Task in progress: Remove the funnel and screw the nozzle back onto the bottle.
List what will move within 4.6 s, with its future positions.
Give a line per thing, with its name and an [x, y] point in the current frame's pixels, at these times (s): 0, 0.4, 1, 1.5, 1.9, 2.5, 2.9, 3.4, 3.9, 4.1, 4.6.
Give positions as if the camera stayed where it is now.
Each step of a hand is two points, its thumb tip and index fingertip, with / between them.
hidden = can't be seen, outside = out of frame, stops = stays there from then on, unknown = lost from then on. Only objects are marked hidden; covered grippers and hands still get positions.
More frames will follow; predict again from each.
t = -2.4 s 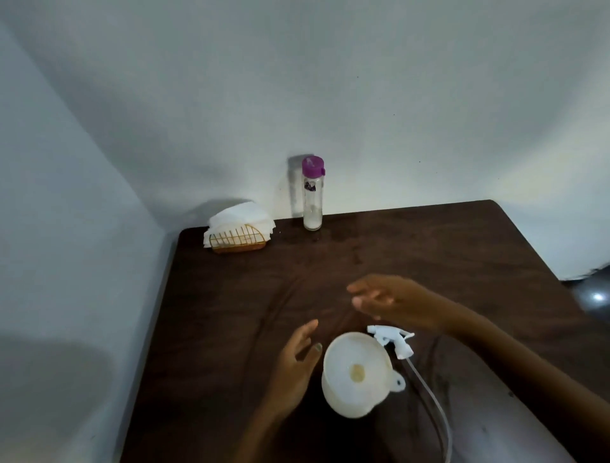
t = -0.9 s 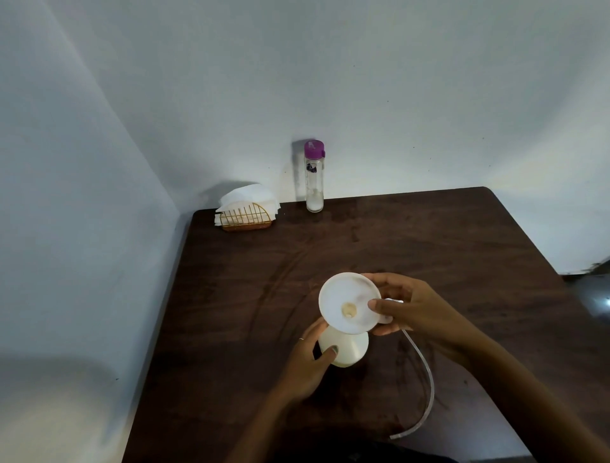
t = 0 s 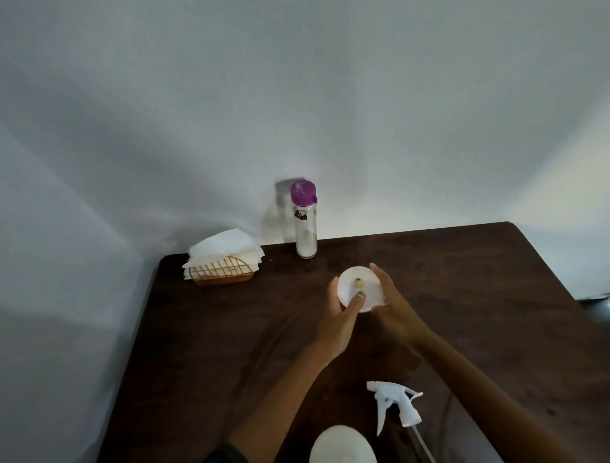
white plastic funnel: [359, 288] [354, 256] [350, 249] stops
white spray nozzle with tube: [394, 397] [394, 397] [394, 397] [394, 392] [406, 394] [449, 322] [481, 290] [470, 314] [357, 404] [340, 439] outside
left hand: [362, 292]/[343, 274] [362, 248]/[345, 237] [346, 252]/[332, 244] [285, 455]/[296, 456] outside outside outside outside outside/[349, 450] outside/[345, 444] outside/[322, 447]
right hand: [360, 301]/[370, 266] [345, 268]/[354, 239] [372, 268]/[377, 241] [392, 415]/[412, 376] [407, 414]/[425, 394] [442, 334]/[457, 302] [457, 290]/[500, 272] [444, 317]/[493, 302] [344, 459]/[361, 399] outside/[337, 442] outside

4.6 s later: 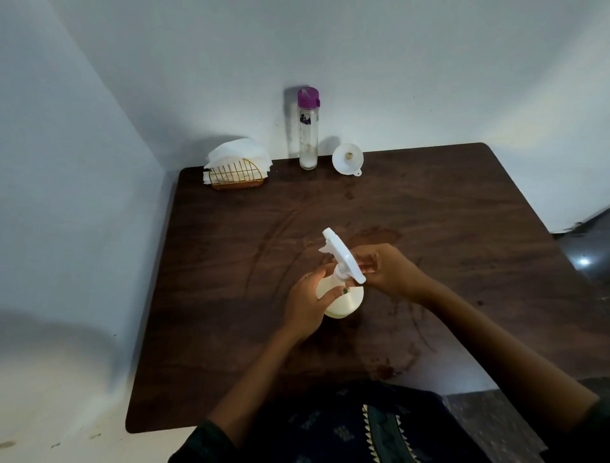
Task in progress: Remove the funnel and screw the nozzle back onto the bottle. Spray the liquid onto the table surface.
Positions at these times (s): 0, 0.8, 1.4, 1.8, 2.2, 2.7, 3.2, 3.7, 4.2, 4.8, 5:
white spray nozzle with tube: [342, 256] [347, 254] [346, 254] [350, 255] [352, 255] [350, 255] [358, 263] [372, 269] [373, 257] [436, 271] [464, 279]
translucent spray bottle with yellow liquid: [341, 295] [340, 296] [339, 297] [342, 295] [343, 295] [343, 296] [343, 298] [358, 317] [405, 325] [463, 339] [487, 345]
left hand: [344, 283]/[332, 269] [344, 285]/[337, 273] [344, 285]/[337, 268] [349, 282]/[341, 267] [349, 280]/[337, 267] [346, 279]/[335, 268] [350, 287]/[342, 274] [376, 320]/[350, 293] [453, 320]/[381, 309] [524, 336]/[437, 323] [559, 342]/[467, 332]
right hand: [341, 275]/[337, 263] [325, 271]/[342, 263] [322, 273]/[348, 263] [333, 278]/[345, 265] [340, 285]/[337, 265] [335, 282]/[340, 259] [331, 280]/[369, 268] [349, 264]/[357, 251] [348, 251]/[357, 276] [411, 267]/[406, 282] [436, 271]/[432, 291]

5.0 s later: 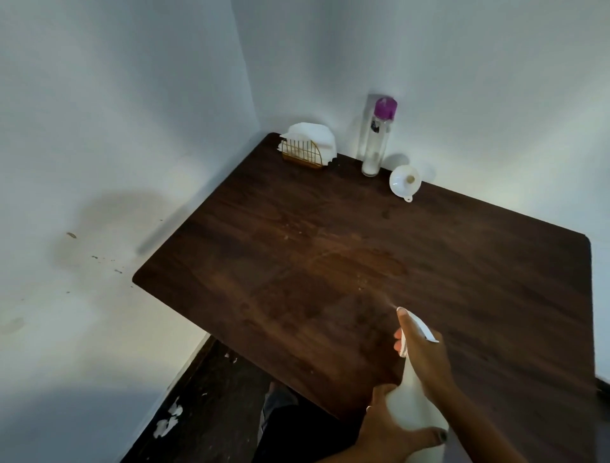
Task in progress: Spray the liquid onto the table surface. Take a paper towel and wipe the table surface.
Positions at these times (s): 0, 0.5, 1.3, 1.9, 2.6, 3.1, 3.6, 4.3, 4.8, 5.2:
white spray nozzle with tube: [417, 327] [432, 328] [467, 201] [499, 141] [504, 142] stops
translucent spray bottle with yellow liquid: [417, 410] [422, 406] [436, 250] [471, 184] [479, 187] stops
white paper towel: hidden hidden hidden hidden hidden hidden hidden hidden [307, 122] [307, 108]
left hand: [464, 440]/[403, 384] [473, 448]/[404, 370] [460, 270]/[418, 233] [488, 206]/[460, 176] [481, 215]/[463, 190] [416, 251]/[412, 230] [322, 192]/[323, 178] [295, 135]/[293, 119] [299, 140]/[303, 128] [302, 136]/[300, 127]
right hand: [404, 309]/[392, 326] [404, 329]/[404, 315] [447, 224]/[470, 209] [481, 164]/[506, 148] [493, 193]/[514, 180] [421, 243]/[424, 226] [336, 190]/[338, 180] [313, 139]/[315, 122] [312, 125]/[313, 127] [319, 94]/[317, 96]

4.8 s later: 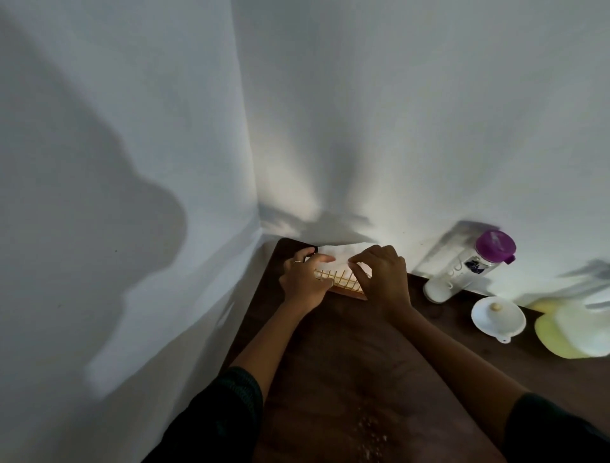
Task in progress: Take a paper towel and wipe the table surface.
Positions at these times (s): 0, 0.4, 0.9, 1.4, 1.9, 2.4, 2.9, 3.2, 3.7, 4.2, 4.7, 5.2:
white paper towel: [343, 258] [353, 254] [379, 236] [424, 396] outside outside outside outside outside outside outside [389, 366]
left hand: [330, 279]/[331, 257] [336, 276]/[324, 255] [325, 278]/[321, 258] [430, 386]/[421, 383] outside outside outside outside outside outside outside outside
right hand: [353, 264]/[353, 265] [372, 235]/[369, 236] [409, 236]/[406, 236] [468, 398]/[447, 388] outside outside outside outside outside outside outside [402, 377]/[389, 355]

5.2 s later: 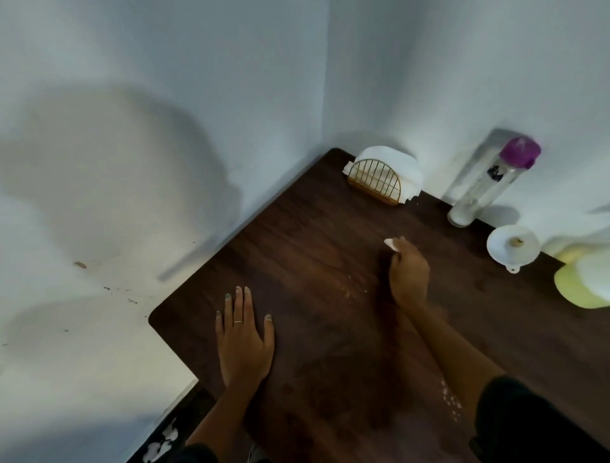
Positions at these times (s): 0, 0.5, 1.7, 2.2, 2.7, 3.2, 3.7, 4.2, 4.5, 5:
white paper towel: [393, 245] [285, 299] [339, 287] [313, 323] [446, 268] [292, 387] [437, 298] [374, 343] [465, 311] [317, 410]
right hand: [401, 254]/[395, 239] [289, 315]/[282, 301] [353, 304]/[336, 286] [312, 355]/[307, 326] [448, 294]/[446, 262] [316, 416]/[291, 386] [435, 327]/[436, 295] [407, 364]/[375, 329] [462, 336]/[465, 305] [330, 439]/[308, 400]

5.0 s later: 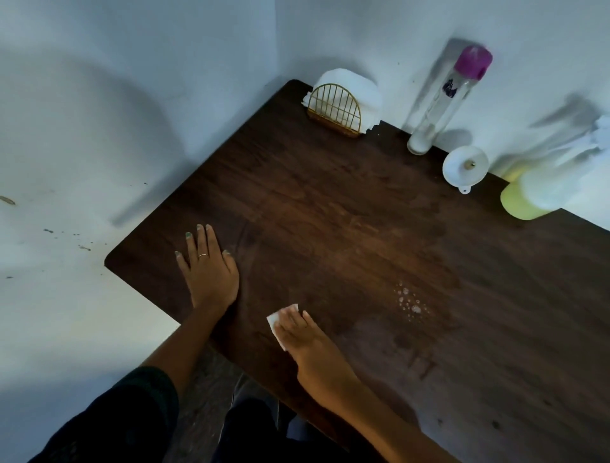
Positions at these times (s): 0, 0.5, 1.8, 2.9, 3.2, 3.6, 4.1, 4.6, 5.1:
white paper towel: [283, 324] [323, 306] [339, 321] [274, 251] [396, 197] [284, 309] [392, 247] [415, 241] [343, 321]
left hand: [224, 251]/[207, 228] [307, 297]/[313, 295] [340, 303]/[332, 277] [253, 257]/[246, 238] [258, 259]/[250, 241] [259, 261]/[254, 244] [268, 263]/[258, 243] [277, 267]/[261, 243] [283, 271]/[261, 245]
right hand: [296, 346]/[275, 317] [328, 307]/[317, 293] [341, 313]/[329, 293] [274, 272]/[267, 263] [386, 213]/[388, 199] [287, 346]/[280, 319] [376, 260]/[379, 257] [411, 255]/[410, 245] [341, 354]/[335, 333]

